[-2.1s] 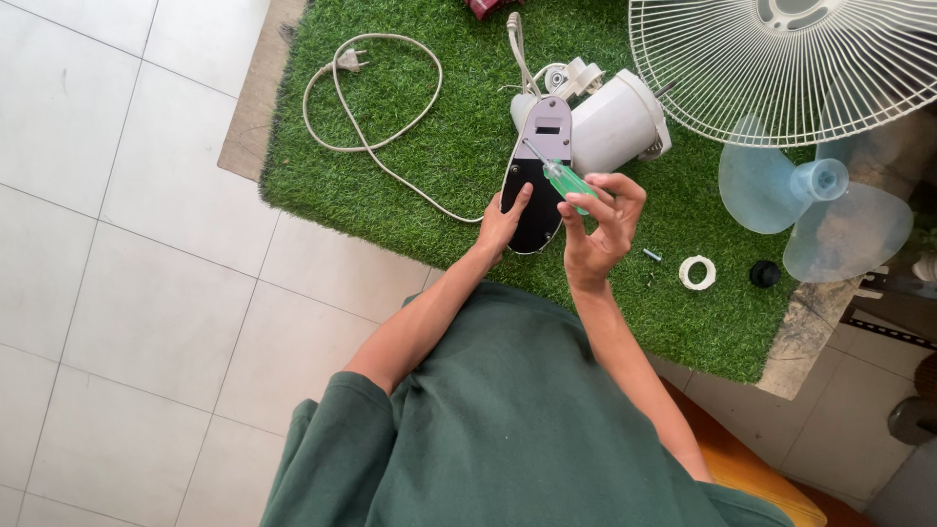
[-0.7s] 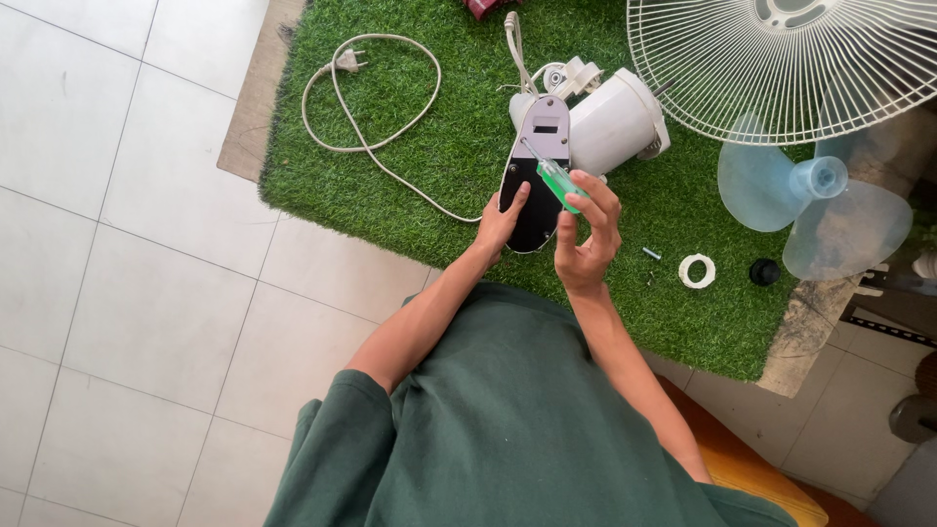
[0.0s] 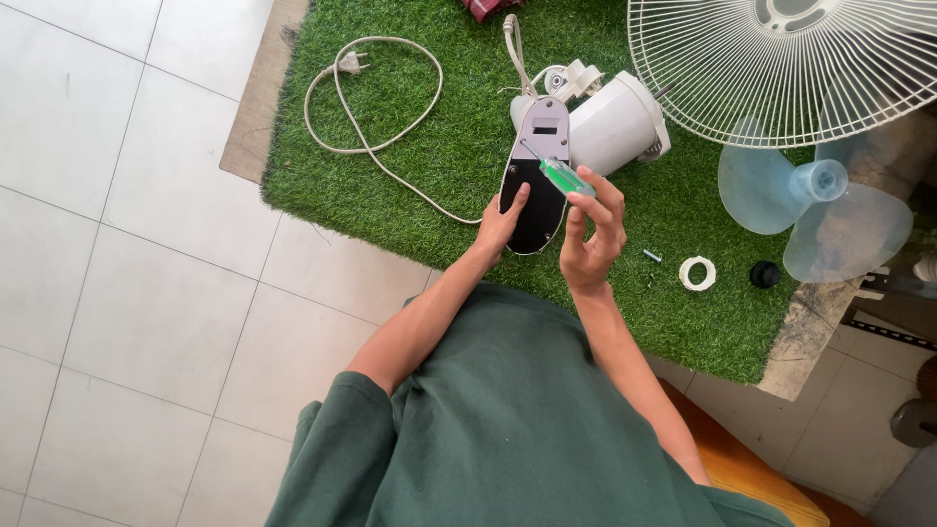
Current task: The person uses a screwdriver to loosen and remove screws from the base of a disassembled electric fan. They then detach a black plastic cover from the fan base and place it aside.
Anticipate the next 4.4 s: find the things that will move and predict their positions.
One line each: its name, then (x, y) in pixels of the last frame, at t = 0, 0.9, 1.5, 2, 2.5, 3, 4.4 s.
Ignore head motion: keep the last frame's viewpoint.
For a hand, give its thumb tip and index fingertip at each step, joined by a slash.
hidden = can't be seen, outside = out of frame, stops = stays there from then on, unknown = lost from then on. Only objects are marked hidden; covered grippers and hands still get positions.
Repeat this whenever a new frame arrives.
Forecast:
green-handled screwdriver: (561, 176) (558, 183) (554, 190) (553, 190) (548, 193) stops
right hand: (569, 205)/(571, 193) (569, 215)/(576, 199) (556, 227)/(576, 217) (554, 229)/(561, 214) (536, 229)/(552, 219) (553, 223)/(553, 217) (542, 228)/(566, 217)

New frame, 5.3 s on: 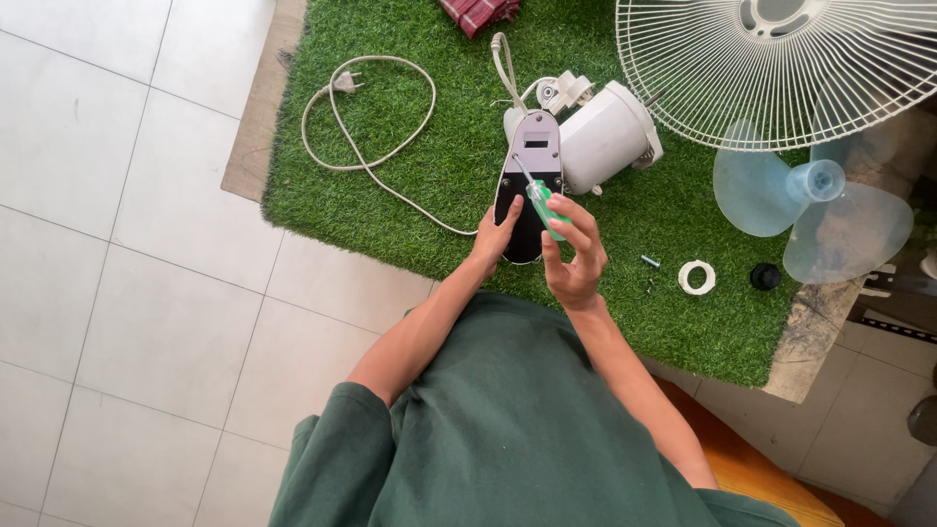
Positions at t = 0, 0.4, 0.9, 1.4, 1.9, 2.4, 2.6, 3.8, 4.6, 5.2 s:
green-handled screwdriver: (543, 202) (549, 202) (550, 202) (591, 194) (592, 195) (597, 195) (599, 195) (608, 201) stops
right hand: (540, 230)/(552, 218) (541, 227)/(563, 220) (550, 230)/(563, 220) (595, 222)/(613, 214) (596, 221)/(614, 213) (594, 215)/(619, 207) (594, 207)/(624, 199) (609, 218)/(641, 212) (605, 221)/(623, 207) (606, 223)/(625, 215)

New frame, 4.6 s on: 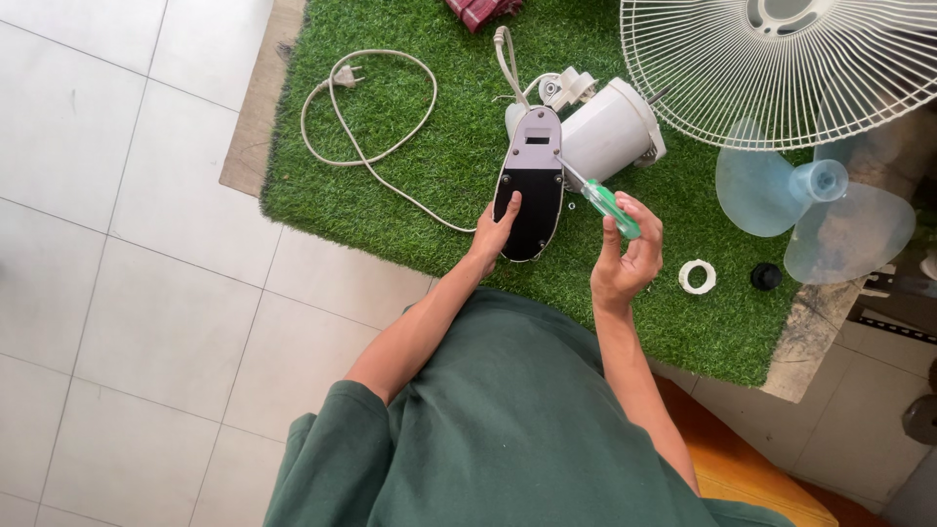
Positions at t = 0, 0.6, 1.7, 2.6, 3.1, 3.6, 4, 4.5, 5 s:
right hand: (606, 221)/(623, 207) (607, 223)/(625, 215) (606, 222)/(624, 214) (604, 214)/(620, 191) (590, 205)/(609, 190) (598, 204)/(617, 186) (585, 214)/(609, 191) (608, 213)/(629, 193) (603, 215)/(616, 199)

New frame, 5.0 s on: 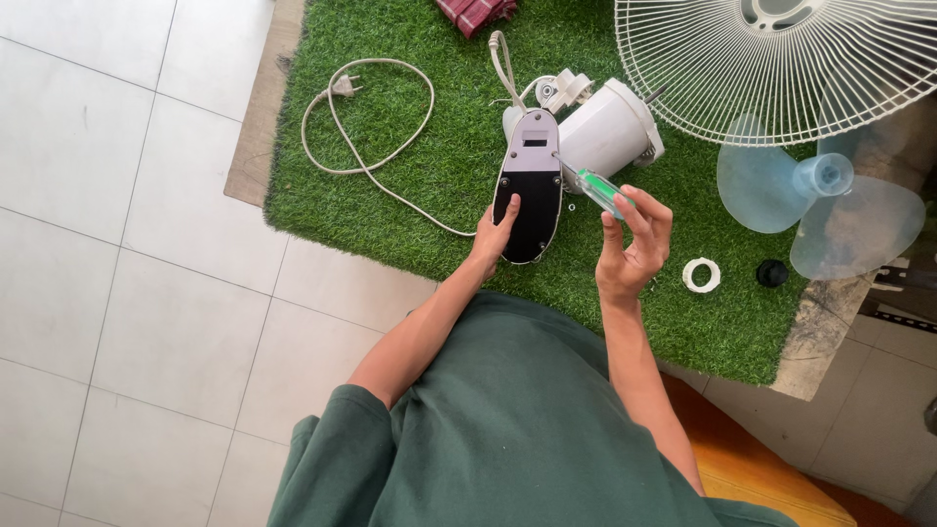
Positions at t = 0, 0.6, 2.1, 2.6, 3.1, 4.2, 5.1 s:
right hand: (602, 214)/(614, 198) (604, 216)/(611, 209) (609, 228)/(624, 201) (609, 225)/(620, 205) (601, 228)/(616, 221) stops

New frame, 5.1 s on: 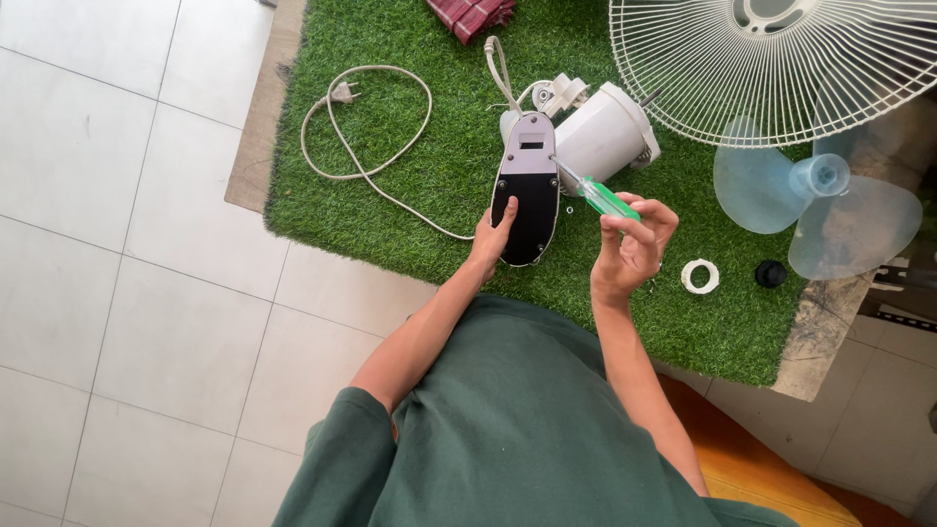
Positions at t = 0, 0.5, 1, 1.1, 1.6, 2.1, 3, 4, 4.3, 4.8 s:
right hand: (600, 224)/(608, 219) (628, 221)/(648, 192) (601, 222)/(617, 204) (599, 219)/(608, 201) (590, 222)/(600, 218) (611, 223)/(616, 209) (607, 227)/(627, 207) (595, 223)/(615, 216) (592, 224)/(613, 211) (592, 218)/(618, 202)

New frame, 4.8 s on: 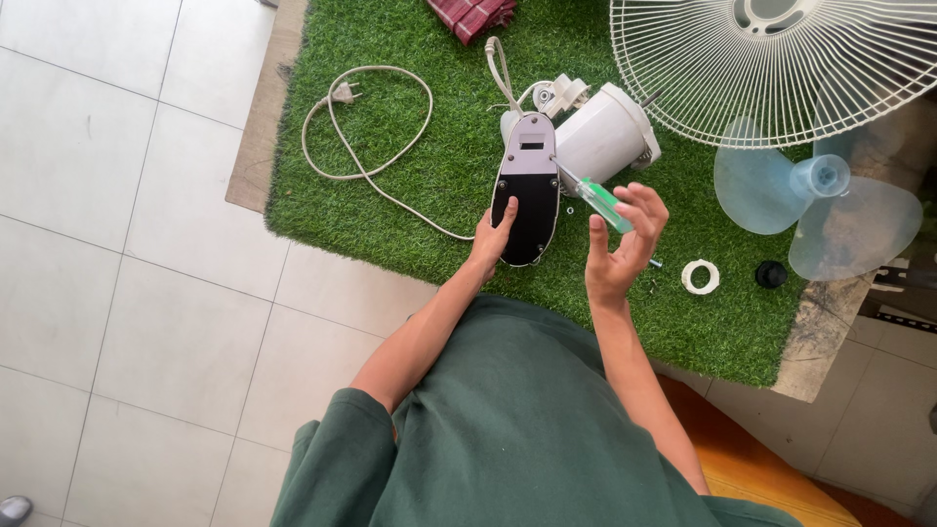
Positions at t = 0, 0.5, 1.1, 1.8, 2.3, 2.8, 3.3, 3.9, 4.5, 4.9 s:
green-handled screwdriver: (596, 198) (600, 200) (604, 200) (580, 173) (586, 173) (585, 174) (574, 167) (571, 158) stops
right hand: (591, 218)/(618, 202) (604, 218)/(644, 189) (608, 223)/(626, 206) (586, 193)/(602, 184) (592, 195)/(609, 185) (590, 198)/(608, 188) (567, 187)/(589, 175) (567, 174)/(590, 155) (560, 180)/(576, 163) (563, 177)/(581, 156)

